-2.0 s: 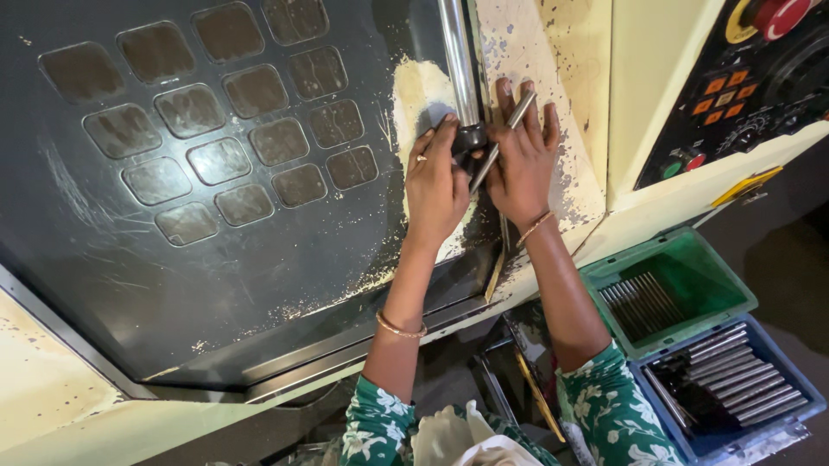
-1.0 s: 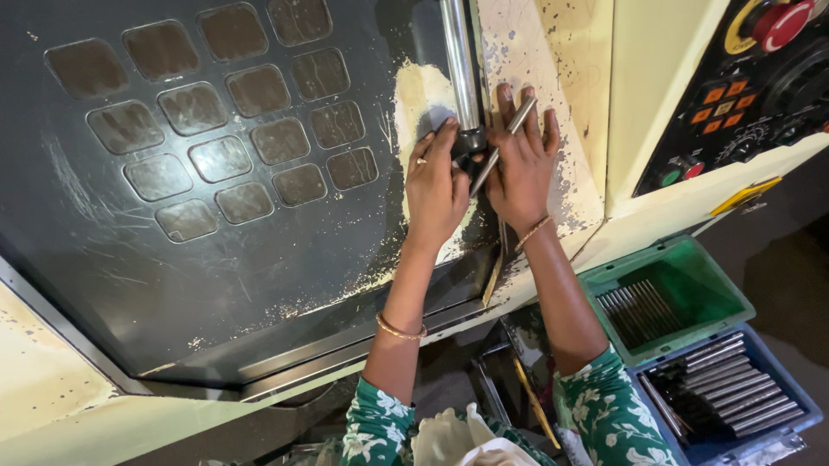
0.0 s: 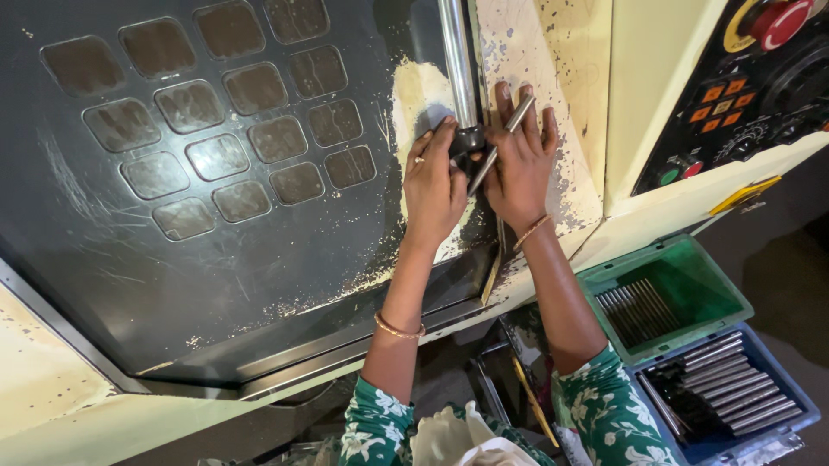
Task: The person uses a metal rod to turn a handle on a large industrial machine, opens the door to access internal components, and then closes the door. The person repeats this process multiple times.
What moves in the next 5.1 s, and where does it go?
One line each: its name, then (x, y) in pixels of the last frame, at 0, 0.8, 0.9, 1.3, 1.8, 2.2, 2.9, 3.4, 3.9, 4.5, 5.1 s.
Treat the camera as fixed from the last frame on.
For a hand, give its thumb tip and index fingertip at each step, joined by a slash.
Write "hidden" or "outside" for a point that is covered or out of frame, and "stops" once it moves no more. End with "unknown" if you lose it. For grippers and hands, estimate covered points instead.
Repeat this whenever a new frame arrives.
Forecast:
left hand: (450, 168)/(452, 125) (448, 170)/(452, 124) (448, 170)/(452, 125) (447, 170)/(454, 125) (451, 162)/(454, 126) (453, 160)/(454, 128) (464, 156)/(453, 129) (464, 155)/(452, 126) (466, 155)/(454, 127) (462, 151)/(456, 126) (464, 147)/(457, 123)

